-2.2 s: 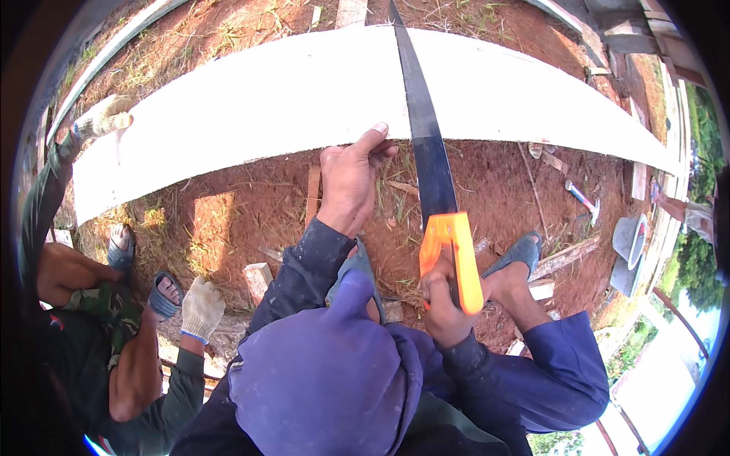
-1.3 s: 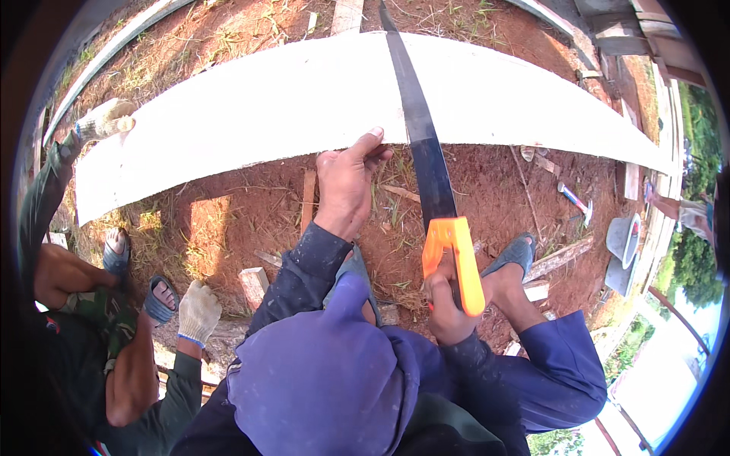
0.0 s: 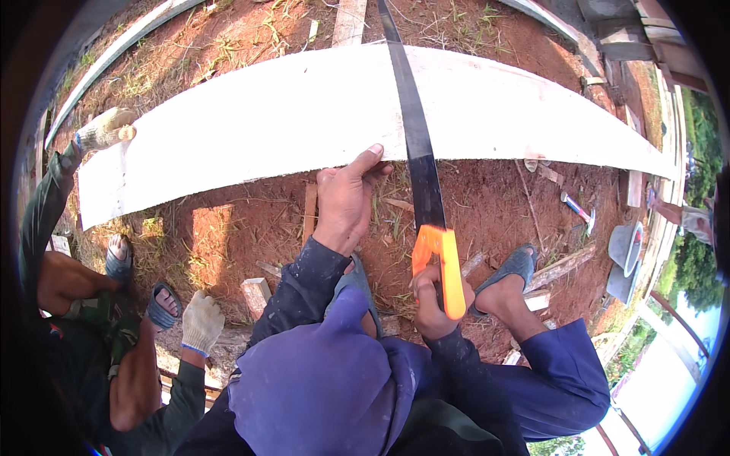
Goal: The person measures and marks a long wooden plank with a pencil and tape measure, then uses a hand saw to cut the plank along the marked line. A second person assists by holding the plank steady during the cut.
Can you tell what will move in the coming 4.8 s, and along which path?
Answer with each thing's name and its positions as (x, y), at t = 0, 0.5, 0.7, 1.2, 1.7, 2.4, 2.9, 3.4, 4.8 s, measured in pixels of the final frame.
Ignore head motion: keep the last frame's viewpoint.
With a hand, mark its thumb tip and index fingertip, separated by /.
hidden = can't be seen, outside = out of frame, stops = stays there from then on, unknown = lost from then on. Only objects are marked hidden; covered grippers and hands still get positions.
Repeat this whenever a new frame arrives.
hand saw with orange handle: (424, 182) (423, 195) (421, 180) (415, 192) (571, 196) (662, 295) (596, 350) (576, 319) (576, 319)
long pale wooden plank: (462, 106) (461, 102) (462, 103) (538, 115) (538, 115) (538, 115) (580, 127) (608, 141) (656, 199)
left hand: (376, 145)/(380, 146) (374, 147)/(376, 145) (375, 147)/(376, 144) (299, 123)/(307, 116) (390, 37)/(369, 20) outside (394, 94)/(436, 77) (393, 89)/(423, 74) (512, 135)/(490, 111)
right hand: (421, 277)/(423, 260) (423, 283)/(417, 278) (418, 268)/(416, 252) (431, 297)/(439, 269) (538, 284)/(544, 270) (643, 368)/(652, 353) (594, 353)/(600, 346) (569, 282)/(575, 278) (555, 315)/(555, 315)

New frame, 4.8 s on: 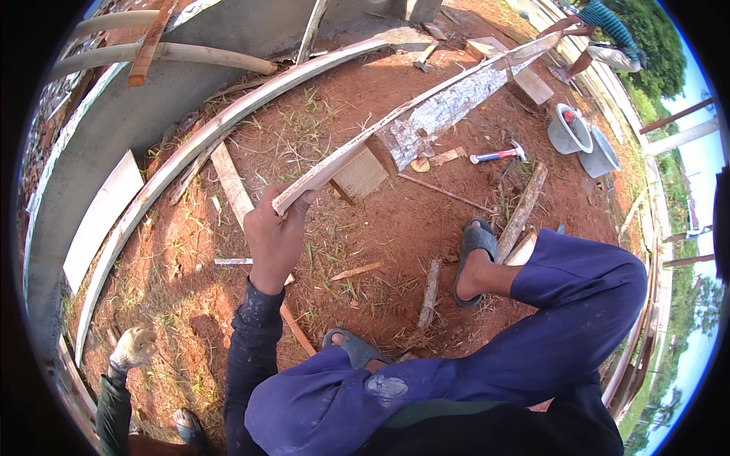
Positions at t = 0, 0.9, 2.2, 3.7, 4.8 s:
left hand: (312, 193)/(295, 192) (490, 45)/(453, 43) outside (460, 16)/outside (470, 17)/outside
right hand: (537, 247)/(538, 247) (483, 233)/(484, 238) (463, 233)/(462, 237) (471, 246)/(472, 249) (476, 269)/(479, 270)

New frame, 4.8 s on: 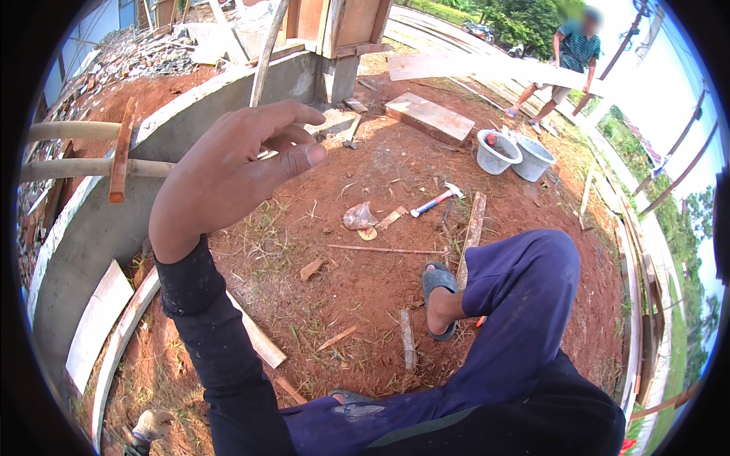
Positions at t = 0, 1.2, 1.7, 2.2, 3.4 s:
long pale wooden plank: (502, 68) (502, 68) (502, 68) (348, 128) (273, 299)
left hand: (323, 153)/(315, 123) (321, 156)/(312, 125) (312, 153)/(308, 126) (292, 136)/(273, 109) (303, 309)/(271, 297)

